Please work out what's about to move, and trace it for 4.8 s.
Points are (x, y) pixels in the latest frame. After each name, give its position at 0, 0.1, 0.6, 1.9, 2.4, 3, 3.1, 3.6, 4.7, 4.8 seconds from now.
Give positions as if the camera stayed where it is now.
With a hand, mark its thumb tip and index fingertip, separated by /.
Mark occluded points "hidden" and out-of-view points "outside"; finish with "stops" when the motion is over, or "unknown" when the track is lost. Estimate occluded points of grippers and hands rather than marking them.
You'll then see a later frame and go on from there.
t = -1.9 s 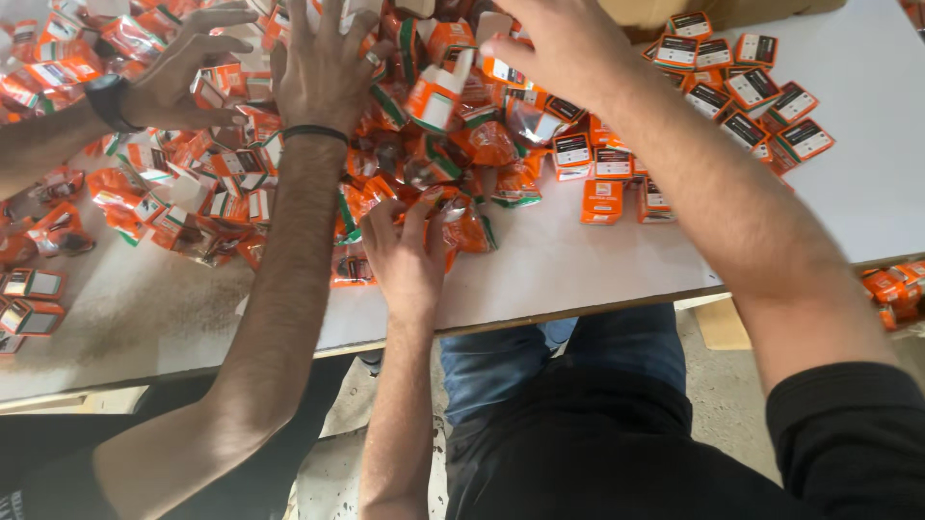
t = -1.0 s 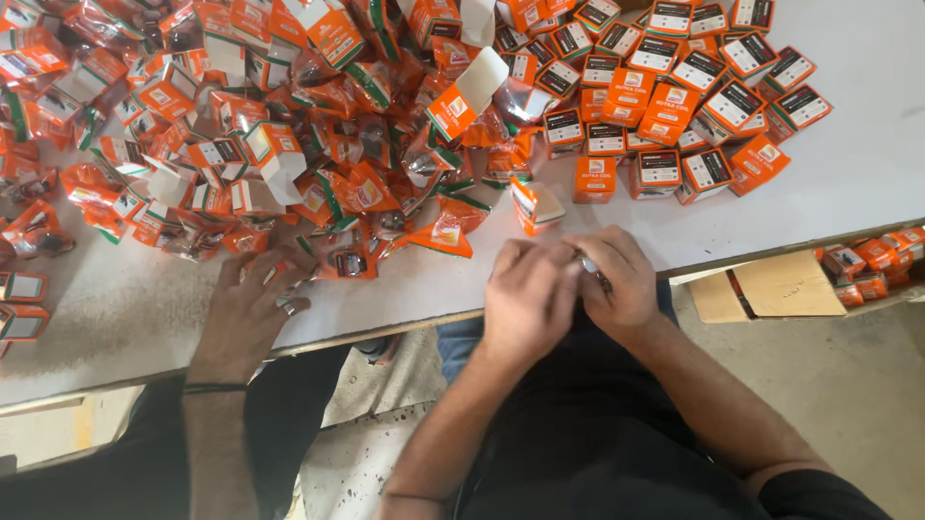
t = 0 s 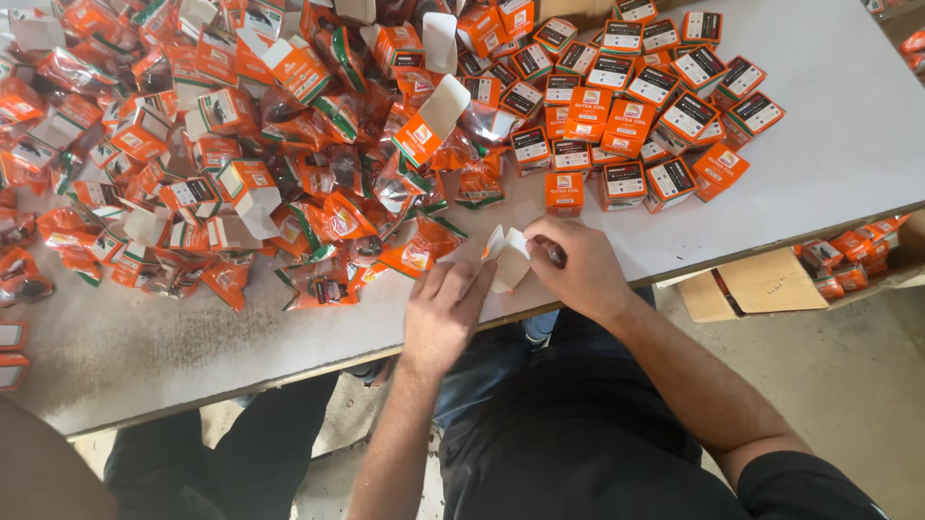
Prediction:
small orange carton: (506, 259) (505, 264) (495, 260) (505, 251) (525, 264) (526, 259) (525, 260) (524, 260) (693, 129) (693, 129)
small orange carton: (422, 136) (422, 136) (422, 136) (422, 136) (422, 136) (422, 136) (422, 136) (422, 136) (451, 281) (451, 285)
orange and clear plastic packet: (551, 253) (548, 254) (518, 272) hidden hidden hidden hidden hidden hidden hidden
orange and clear plastic packet: (480, 181) (480, 181) (480, 181) (480, 181) (480, 181) (480, 181) (480, 181) (480, 181) (491, 168) (502, 215)
left hand: (488, 296)/(496, 261) (504, 312)/(489, 265) (505, 292)/(486, 240) (506, 288)/(502, 265) (521, 287)/(496, 257) (521, 287)/(510, 265) (519, 288)/(508, 263) (506, 298)/(513, 275) (488, 294)/(447, 279) (496, 301)/(453, 278)
right hand: (528, 250)/(530, 238) (527, 251)/(531, 241) (525, 286)/(516, 245) (518, 286)/(513, 253) (534, 281)/(528, 257) (543, 275)/(533, 259) (542, 278)/(532, 261) (534, 289)/(526, 267) (482, 230)/(481, 179) (495, 259)/(498, 217)

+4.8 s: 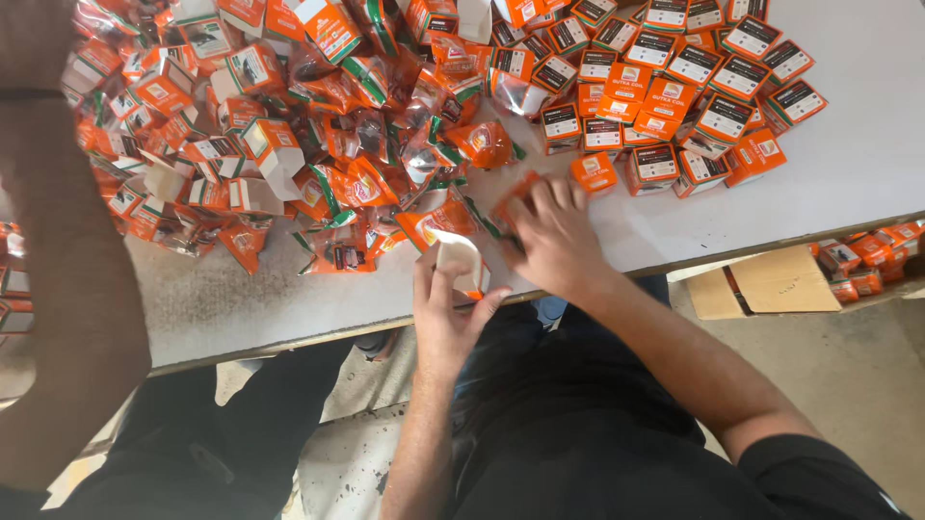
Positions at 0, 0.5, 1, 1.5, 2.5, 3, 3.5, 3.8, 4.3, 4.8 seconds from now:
small orange carton: (460, 269) (504, 247) (520, 252) (528, 255) (518, 252) (522, 250) (525, 253) (524, 252) (515, 243) (510, 241)
orange and clear plastic packet: (516, 201) (576, 241) (596, 247) (573, 241) (524, 259) (523, 261) (529, 261) (523, 260) (512, 247) hidden
left hand: (505, 287)/(462, 262) (529, 271)/(485, 233) (535, 280)/(502, 237) (519, 293)/(501, 278) (523, 281)/(512, 238) (526, 279)/(515, 239) (533, 273)/(516, 249) (523, 259)/(513, 259) (516, 249)/(497, 244) (510, 282)/(509, 240)
right hand: (506, 245)/(511, 202) (560, 244)/(562, 224) (554, 239)/(558, 209) (545, 235)/(552, 224) (532, 276)/(523, 241) (546, 265)/(524, 249) (559, 261)/(522, 241) (546, 262)/(537, 239) (536, 269)/(527, 229) (527, 271)/(520, 237)

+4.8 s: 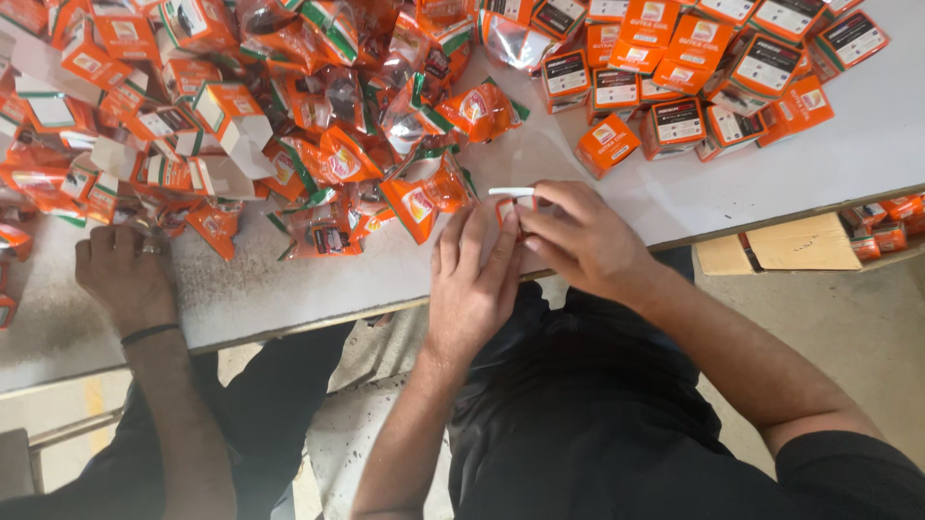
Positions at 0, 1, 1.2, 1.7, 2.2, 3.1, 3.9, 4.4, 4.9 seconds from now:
small orange carton: (510, 212) (525, 229) (524, 228) (521, 227) (657, 81) stops
small orange carton: hidden hidden hidden hidden hidden outside (525, 237) (516, 211) (524, 212)
orange and clear plastic packet: (428, 195) (428, 195) (428, 195) (428, 195) (430, 192) (562, 223) (570, 229) (543, 226) (521, 227)
left hand: (512, 259)/(510, 215) (526, 254)/(500, 239) (528, 253)/(508, 230) (523, 260)/(509, 249) (416, 229)/(424, 198) outside (524, 278)/(503, 248) (528, 242)/(502, 191) (532, 247)/(519, 203)
right hand: (530, 246)/(521, 211) (533, 252)/(525, 221) (534, 248)/(528, 229) (538, 270)/(524, 238) (651, 132)/(662, 103) (548, 234)/(549, 222) (546, 222)/(562, 214) (554, 255)/(551, 213) (529, 226)/(542, 218)

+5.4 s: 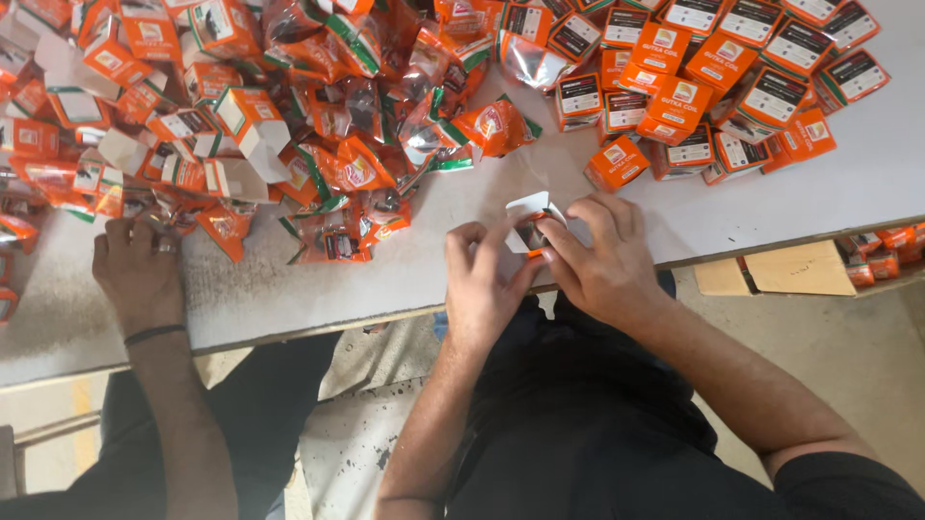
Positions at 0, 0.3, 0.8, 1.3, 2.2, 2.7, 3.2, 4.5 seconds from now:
small orange carton: (533, 228) (535, 230) (533, 226) (532, 239) (528, 238) (743, 126) stops
small orange carton: hidden hidden hidden hidden hidden outside outside (547, 237)
orange and clear plastic packet: (425, 134) (425, 134) (425, 134) (425, 134) (425, 134) (412, 119) (607, 229) (576, 248)
left hand: (539, 264)/(515, 220) (540, 267)/(533, 233) (527, 265)/(536, 228) (519, 265)/(518, 252) (518, 281)/(522, 253) (429, 136)/(421, 112) (405, 100)/(440, 42) (545, 273)/(525, 243)
right hand: (552, 255)/(546, 224) (554, 258)/(552, 231) (550, 253)/(541, 223) (553, 252)/(524, 225) (551, 270)/(531, 240) (719, 169)/(752, 131) (589, 226)/(596, 193) (551, 256)/(575, 219)

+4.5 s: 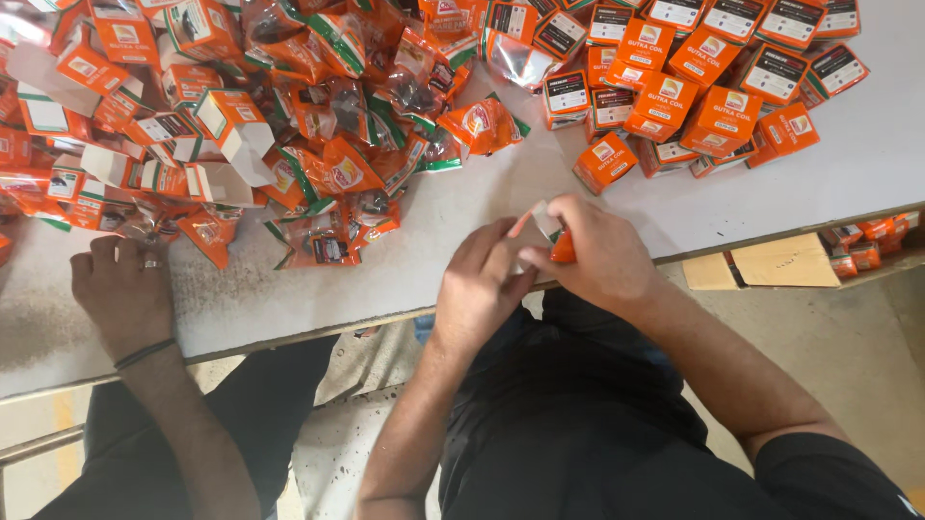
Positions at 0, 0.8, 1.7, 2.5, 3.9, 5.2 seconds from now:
small orange carton: (532, 235) (511, 235) (516, 213) (522, 213) (533, 233) (783, 128)
orange and clear plastic packet: (562, 246) (520, 247) hidden hidden hidden hidden
left hand: (532, 272)/(511, 242) (529, 263)/(510, 211) (516, 257)/(514, 219) (522, 252)/(516, 223) (518, 268)/(519, 257) (587, 271)/(577, 256)
right hand: (537, 255)/(560, 217) (546, 254)/(518, 236) (526, 253)/(525, 203) (537, 237)/(525, 213) (551, 262)/(528, 234) (598, 310)/(632, 229)

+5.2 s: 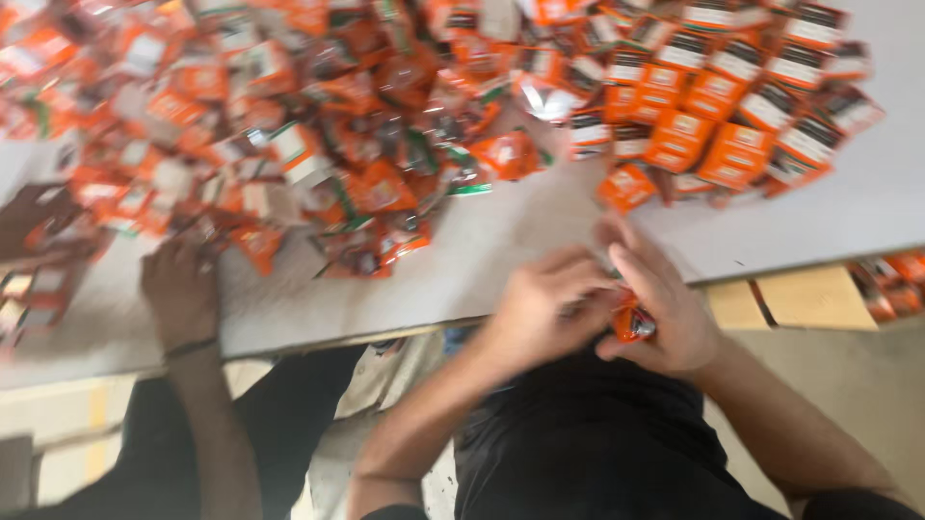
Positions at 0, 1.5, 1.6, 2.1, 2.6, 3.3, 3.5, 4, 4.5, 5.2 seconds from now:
small orange carton: (299, 156) (545, 262) (539, 263) (543, 258) (526, 243) (535, 254) (530, 253) (535, 248) stops
orange and clear plastic packet: (630, 316) (584, 261) (583, 257) (587, 254) (550, 246) (541, 264) (538, 263) hidden hidden hidden
left hand: (601, 290)/(591, 275) (504, 295)/(526, 261) (504, 288)/(518, 256) (552, 284)/(530, 250) (547, 285)/(530, 230) (551, 284)/(521, 249) (548, 288)/(512, 255) (539, 284)/(537, 250) (507, 285)/(531, 255) (523, 278)/(533, 251)
right hand: (612, 330)/(645, 252) (569, 270)/(555, 225) (562, 259)/(559, 235) (569, 256)/(583, 233) (572, 281)/(544, 257) (549, 262)/(541, 248) (538, 262)/(543, 247) (552, 271)/(544, 245) (546, 281)/(547, 244) (546, 281)/(545, 243)

